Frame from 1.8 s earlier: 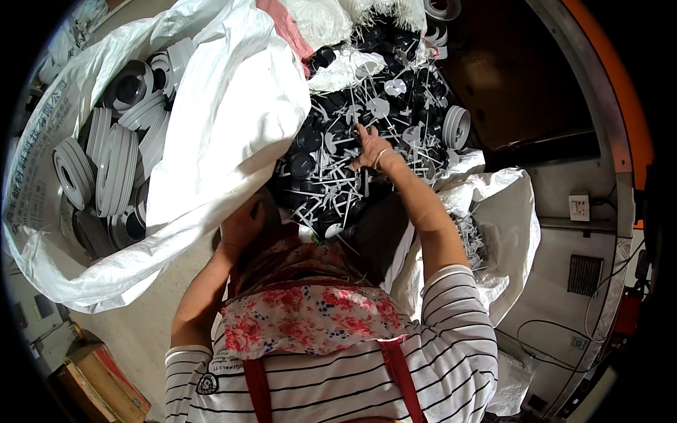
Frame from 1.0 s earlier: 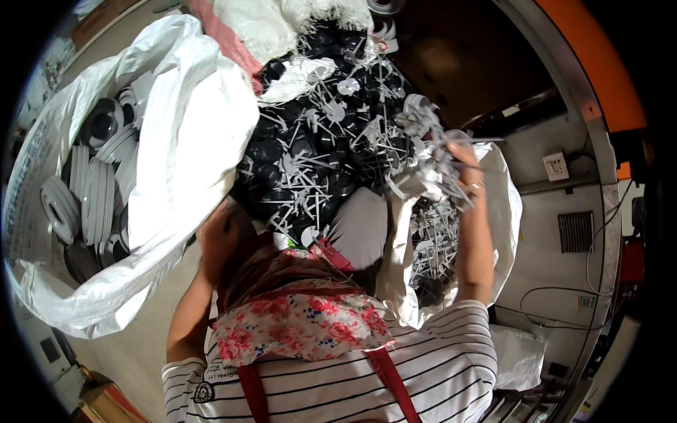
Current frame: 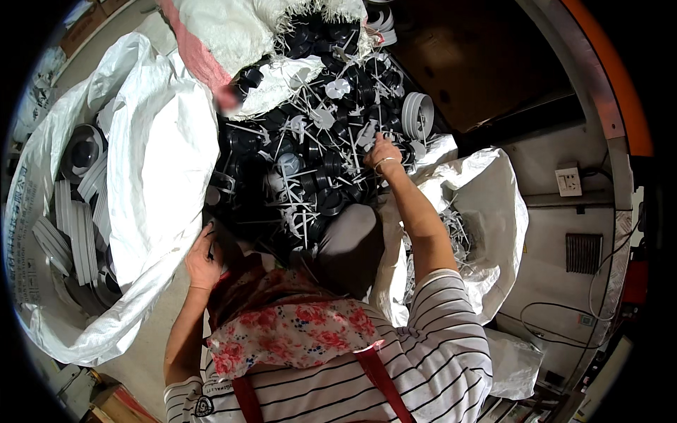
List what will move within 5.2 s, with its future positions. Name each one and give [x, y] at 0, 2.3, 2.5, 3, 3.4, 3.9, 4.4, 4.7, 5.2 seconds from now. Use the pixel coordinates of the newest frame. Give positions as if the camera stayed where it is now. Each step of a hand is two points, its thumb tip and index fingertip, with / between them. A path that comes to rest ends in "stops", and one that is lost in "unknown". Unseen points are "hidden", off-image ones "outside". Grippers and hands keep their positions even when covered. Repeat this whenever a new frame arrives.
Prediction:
stack of grey plastic rings: [418, 115] [300, 167] [259, 168] [261, 213] [255, 208] [256, 203] [250, 209] [297, 197] [289, 206]
round black plastic cap: hidden hidden hidden hidden hidden hidden hidden [306, 210] [289, 242]
grey plastic sprue piece: [368, 137] [326, 200] [461, 228] hidden hidden hidden hidden hidden hidden
small clump of grey plastic sprues: hidden hidden hidden [320, 110] [346, 127] hidden hidden hidden hidden
left hand: [214, 245]/[215, 235] [308, 190]/[308, 178] [268, 207]/[267, 191] [241, 231]/[258, 221] [253, 238]/[254, 225] [252, 243]/[252, 229] [251, 252]/[253, 235] [271, 235]/[284, 217] [263, 254]/[273, 235]
right hand: [366, 156]/[379, 138] [348, 219]/[339, 214] [461, 225]/[465, 208] [323, 125]/[331, 100] [342, 139]/[346, 119] [472, 248]/[489, 223] [352, 169]/[348, 150] [308, 224]/[317, 185] [302, 255]/[280, 226]

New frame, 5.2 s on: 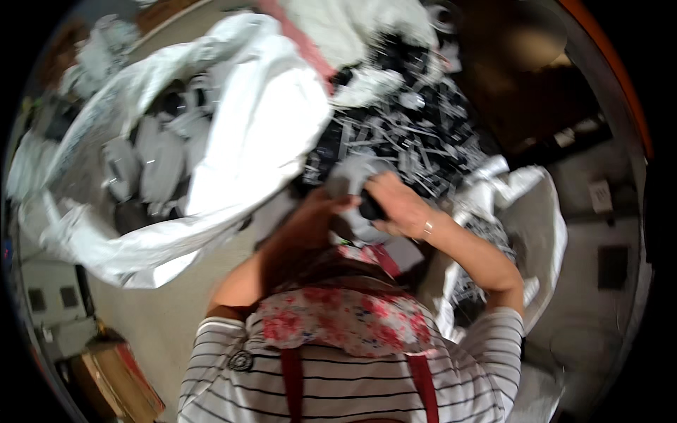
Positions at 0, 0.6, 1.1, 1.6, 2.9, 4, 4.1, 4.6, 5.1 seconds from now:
stack of grey plastic rings: [360, 197] [355, 194] [351, 186] [296, 169] hidden [199, 115] stops
stack of grey plastic rings: hidden hidden hidden hidden [487, 111] [407, 168] [400, 175] [387, 184] [399, 181]
round black plastic cap: [371, 204] [354, 187] [351, 182] [297, 164] hidden hidden hidden hidden hidden
left hand: [353, 201]/[359, 195] [356, 240]/[353, 193] [334, 239]/[350, 203] [291, 220]/[300, 189] [365, 183]/[367, 169] [403, 187]/[404, 168] [397, 190]/[400, 174] [392, 225]/[387, 192] [373, 238]/[372, 168]
right hand: [378, 220]/[368, 186] [367, 187]/[352, 182] [373, 175]/[351, 173] [356, 170]/[337, 189] [479, 116]/[484, 116] [427, 158]/[430, 153] [411, 175]/[417, 160] [390, 217]/[401, 175] [395, 201]/[412, 166]

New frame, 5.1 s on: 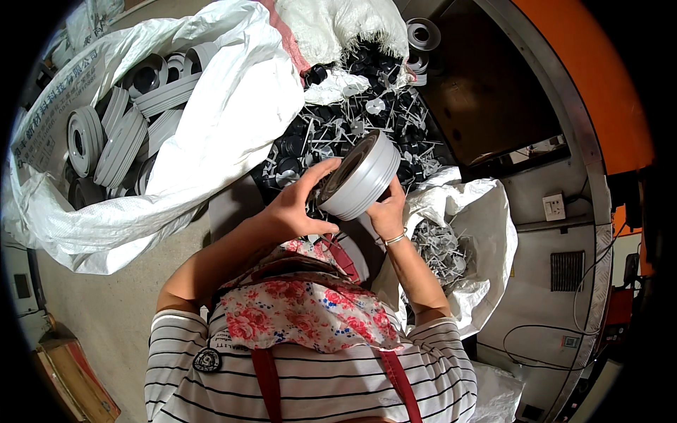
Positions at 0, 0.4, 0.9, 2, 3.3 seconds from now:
stack of grey plastic rings: [360, 176] [361, 178] [367, 183] [363, 195] [347, 197]
left hand: [332, 229]/[335, 160] [324, 174]/[329, 148] [353, 181]/[363, 183] [331, 229]/[345, 179] [327, 255]/[329, 200]
right hand: [353, 195]/[371, 163] [356, 195]/[373, 165] [360, 206]/[371, 184] [356, 218]/[351, 210] [345, 213]/[355, 195]

